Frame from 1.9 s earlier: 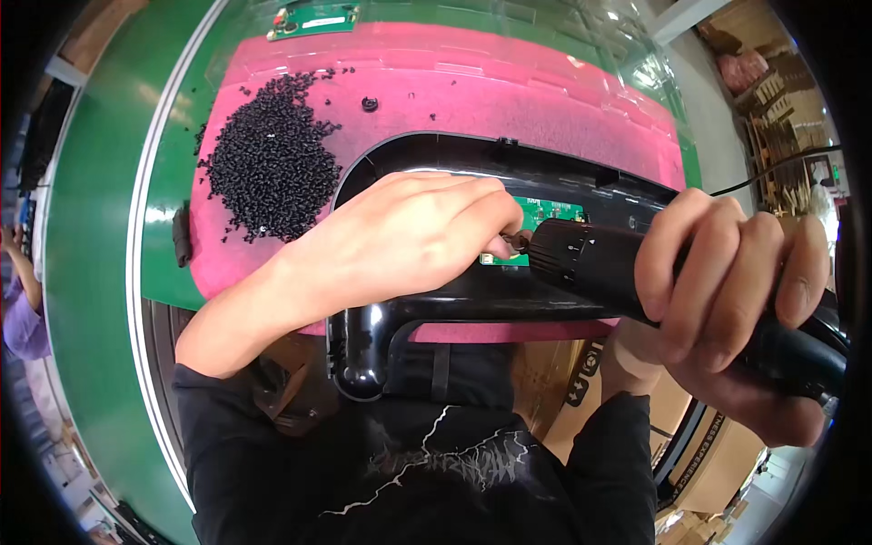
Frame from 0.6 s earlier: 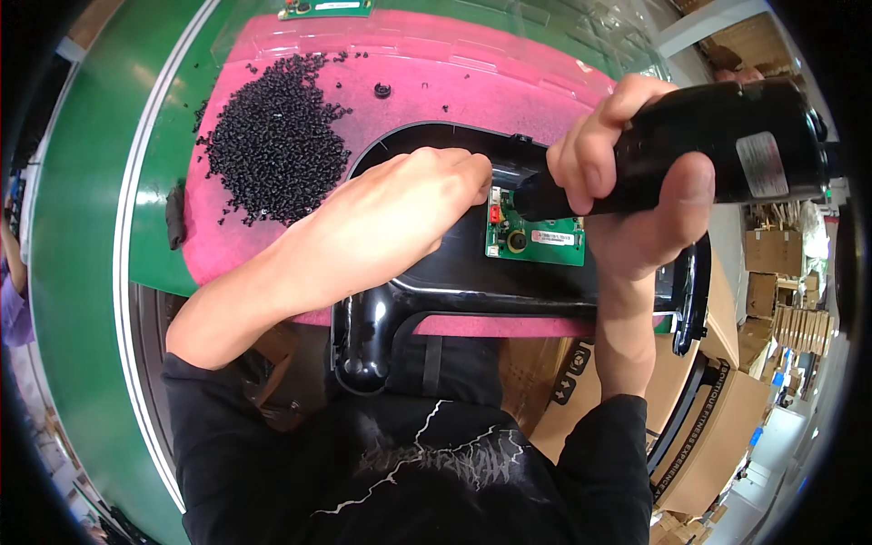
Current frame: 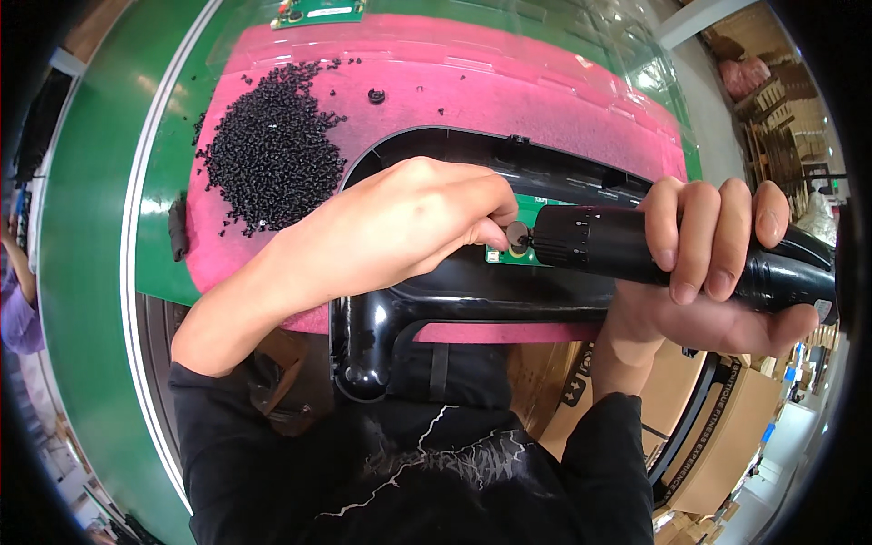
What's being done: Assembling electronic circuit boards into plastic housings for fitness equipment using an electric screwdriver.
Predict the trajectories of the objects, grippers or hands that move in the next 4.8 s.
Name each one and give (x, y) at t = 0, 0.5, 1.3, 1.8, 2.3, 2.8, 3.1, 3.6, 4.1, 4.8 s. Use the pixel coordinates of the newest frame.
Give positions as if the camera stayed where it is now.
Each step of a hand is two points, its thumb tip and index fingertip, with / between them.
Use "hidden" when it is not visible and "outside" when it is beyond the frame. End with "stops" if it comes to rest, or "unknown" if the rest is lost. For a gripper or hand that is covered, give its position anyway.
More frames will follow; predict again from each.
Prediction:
black electric screwdriver: (668, 249) (668, 256) (673, 261) (673, 297) (695, 293) (718, 258) (717, 259) (716, 269) (710, 287) (695, 249)
black plastic housing: (518, 272) (518, 272) (518, 272) (518, 272) (518, 272) (552, 256) (553, 259) (562, 267) stops
green circuit board: (529, 228) (529, 228) (529, 228) (529, 228) (529, 228) (548, 230) (547, 232) (550, 243) stops
left hand: (499, 241)/(494, 220) (469, 205)/(484, 184) (506, 255)/(564, 204) (500, 261)/(565, 207) (481, 334)/(554, 136) (457, 181)/(452, 136) (468, 191)/(480, 146) (425, 187)/(361, 46) unknown
right hand: (811, 347)/(774, 233) (753, 406)/(667, 214) (804, 345)/(769, 247) (781, 408)/(778, 295) (785, 419)/(789, 299) (800, 296)/(722, 209) (798, 299)/(716, 207) (793, 314)/(719, 220) (763, 334)/(717, 255) (738, 312)/(699, 240)

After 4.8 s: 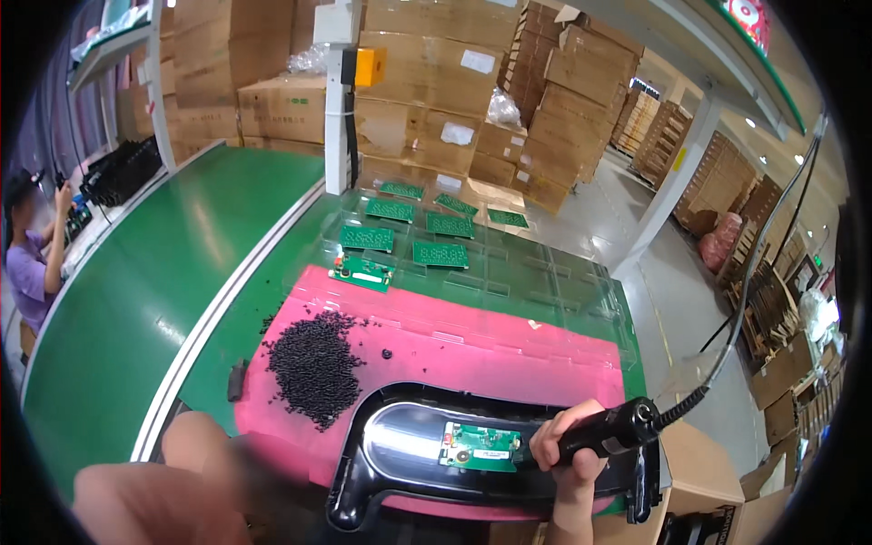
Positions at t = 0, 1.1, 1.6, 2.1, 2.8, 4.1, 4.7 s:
black electric screwdriver: (589, 436) (582, 374) stops
black plastic housing: (484, 456) (535, 467) (168, 290) (139, 328) (108, 380) stops
green circuit board: (481, 447) (464, 459) (166, 299) hidden hidden hidden (109, 391)
black plastic housing: hidden hidden hidden hidden outside hidden (482, 463)
left hand: outside (374, 413)/(369, 398) (149, 346)/(154, 330) (151, 307)/(156, 299) (259, 420)/(268, 421) outside (404, 409)/(405, 385)
right hand: (585, 456)/(566, 426) outside unknown

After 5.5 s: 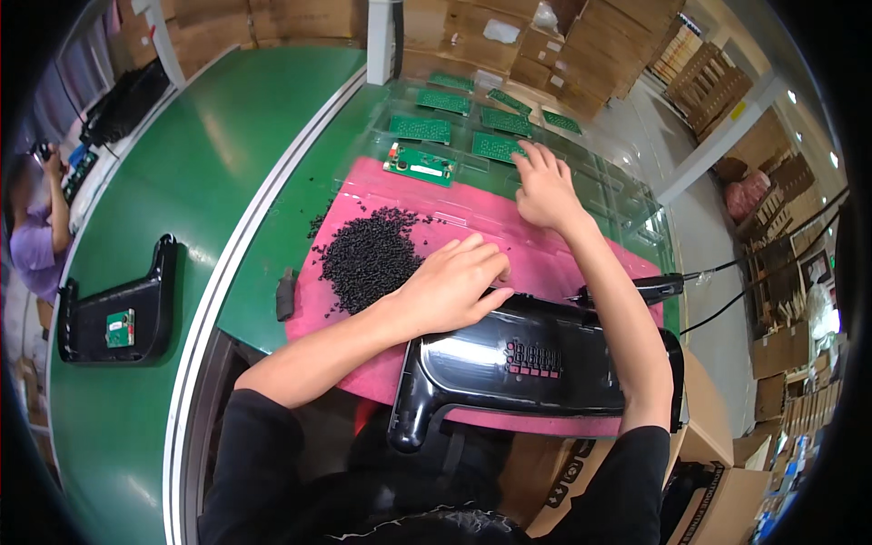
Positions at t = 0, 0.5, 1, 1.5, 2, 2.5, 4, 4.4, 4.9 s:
black electric screwdriver: (640, 289) (640, 289) (640, 289) (640, 289) (640, 289) (640, 289) (635, 256) (612, 314) (607, 332)
green circuit board: (499, 147) (514, 134) (540, 372) (539, 397) (534, 355) (533, 352) (525, 348) stops
left hand: (505, 294)/(497, 278) (490, 248)/(472, 186) (493, 376)/(533, 359) (490, 415)/(532, 361) (491, 372)/(516, 325) (488, 371)/(517, 326) (416, 248)/(420, 242) (505, 308)/(511, 296) (503, 323)/(514, 291)
right hand: (526, 189)/(521, 153) (544, 209)/(528, 152) (564, 373)/(587, 331) (585, 400)/(588, 385) (563, 386)/(580, 348) unknown

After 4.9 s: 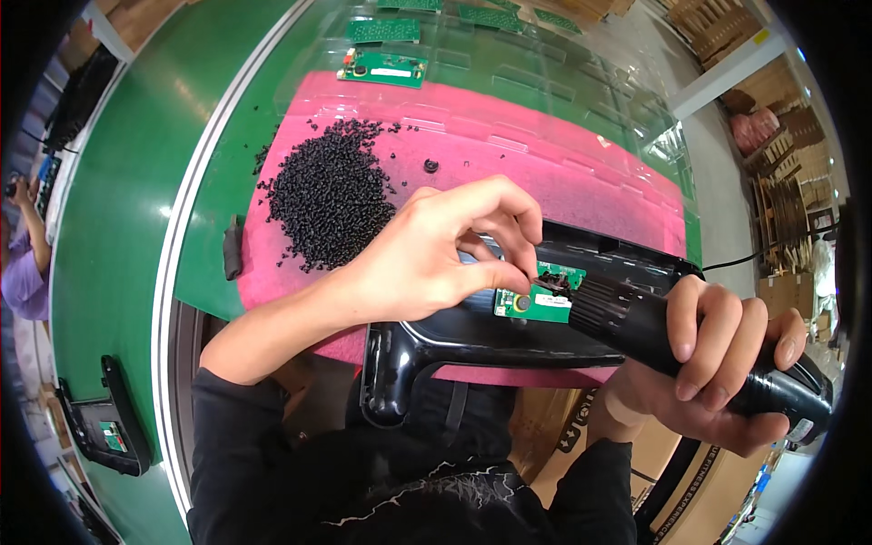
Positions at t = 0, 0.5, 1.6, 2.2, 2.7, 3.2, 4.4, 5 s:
black electric screwdriver: (688, 343) (670, 330) (693, 282) (678, 342) (667, 352) (654, 276) (661, 322) (649, 310)
left hand: (516, 277)/(531, 232) (508, 291)/(518, 265) (480, 295)/(486, 289) (509, 303)/(517, 288) (507, 299)/(516, 286) (505, 273)/(485, 267) (497, 292)/(508, 277) (507, 279)/(500, 271)
right hand: (771, 439)/(785, 346) (754, 416)/(752, 314) (711, 273)/(692, 241) (751, 396)/(742, 323) (739, 442)/(745, 353) (699, 287)/(651, 233) (746, 386)/(732, 307) (685, 340)/(650, 277)

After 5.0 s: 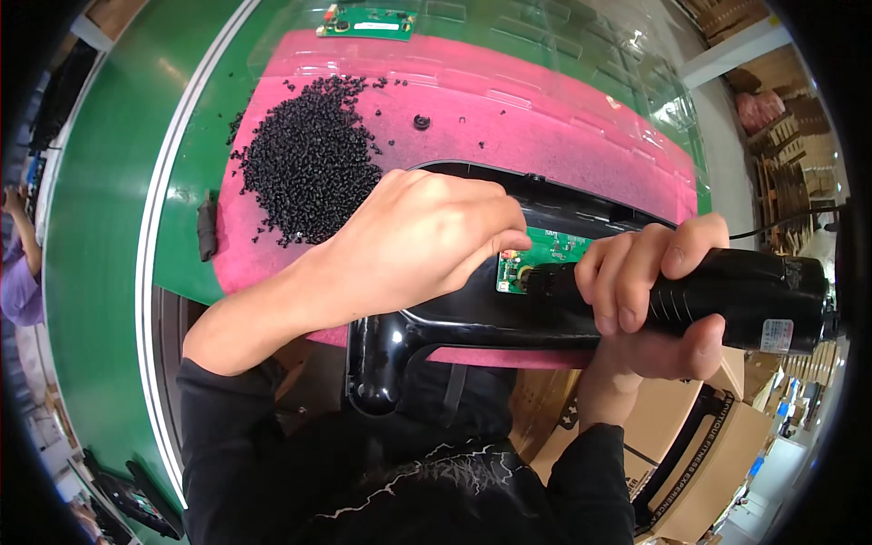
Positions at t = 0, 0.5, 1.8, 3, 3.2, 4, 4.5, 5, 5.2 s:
black electric screwdriver: (674, 290) (665, 301) (698, 319) (714, 315) (710, 316) (716, 292) (679, 207) stops
black plastic housing: (534, 283) (534, 283) (534, 283) (551, 277) (550, 275) (548, 274) (546, 316) (134, 160) (124, 75)
green circuit board: (542, 262) (542, 262) (542, 262) (553, 264) (552, 263) (549, 262) (541, 304) (113, 113) hidden
left hand: (511, 247)/(503, 238) (507, 244)/(498, 229) (504, 263)/(515, 247) (456, 171)/(475, 149) (466, 178)/(488, 160) (475, 199)/(501, 169) (477, 240)/(465, 223) (88, 223)/(82, 184) (81, 206)/(77, 186)
right hand: (725, 334)/(682, 253) (626, 419)/(618, 294) (792, 410)/(781, 296) (755, 339)/(730, 275) (754, 340)/(728, 276) (747, 322)/(708, 253) (731, 272)/(733, 235) (658, 400)/(671, 405) (618, 380)/(635, 382)

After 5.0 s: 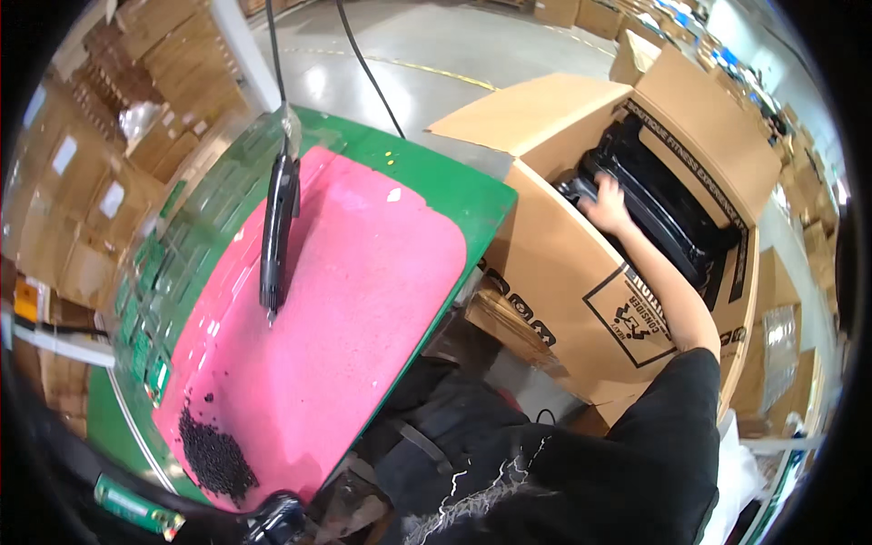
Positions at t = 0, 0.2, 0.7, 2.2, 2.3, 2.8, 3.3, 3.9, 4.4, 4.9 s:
black plastic housing: (150, 511) (131, 499) outside stops
green circuit board: (136, 507) hidden hidden outside stops
black plastic housing: hidden hidden (598, 225) (320, 364) (312, 360) (316, 365) (251, 409) stops
green circuit board: (158, 377) (158, 377) (158, 377) (166, 375) (169, 360) (168, 362) (174, 339) (291, 369) (322, 406) (281, 373)
left hand: outside/(159, 541) outside outside (162, 402)/(155, 401) (159, 387)/(150, 392) (151, 388)/(147, 386) (151, 399)/(146, 386) (272, 434)/(223, 380) (281, 445)/(265, 439) (266, 437)/(217, 390)
right hand: (588, 205)/(602, 186) (555, 246)/(568, 222) (590, 233)/(596, 224) (371, 314)/(355, 307) (357, 318)/(342, 309) (365, 324)/(348, 317) (250, 352)/(199, 281) (258, 335)/(264, 345) (349, 387)/(320, 365) (283, 355)/(260, 316)

